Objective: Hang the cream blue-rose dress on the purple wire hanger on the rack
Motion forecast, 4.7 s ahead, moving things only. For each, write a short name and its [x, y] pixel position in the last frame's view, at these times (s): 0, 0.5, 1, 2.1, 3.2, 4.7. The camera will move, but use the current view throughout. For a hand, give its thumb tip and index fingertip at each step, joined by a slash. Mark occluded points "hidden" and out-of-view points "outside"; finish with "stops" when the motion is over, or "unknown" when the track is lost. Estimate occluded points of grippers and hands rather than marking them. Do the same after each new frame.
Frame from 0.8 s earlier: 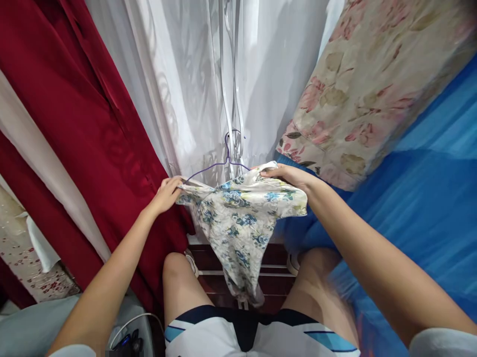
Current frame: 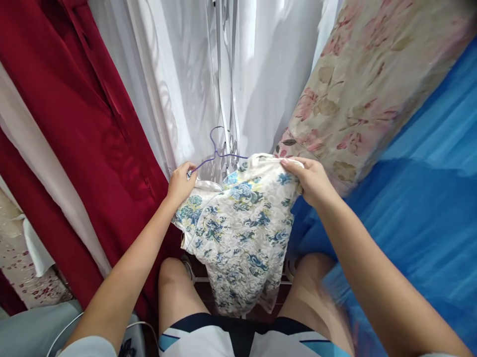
cream blue-rose dress: [240, 228] [178, 300] [228, 232] [234, 244] [250, 237] [284, 251]
purple wire hanger: [224, 171] [176, 242] [253, 183] [243, 186] stops
left hand: [196, 173]/[198, 171] [206, 192]/[207, 189] [177, 222]/[201, 217] [195, 267]/[195, 257] [237, 225]/[237, 215] [251, 233]/[255, 238]
right hand: [280, 162]/[280, 170] [231, 253]/[227, 206] [285, 219]/[292, 186] [239, 252]/[240, 267] [248, 189]/[245, 197] [269, 251]/[277, 241]

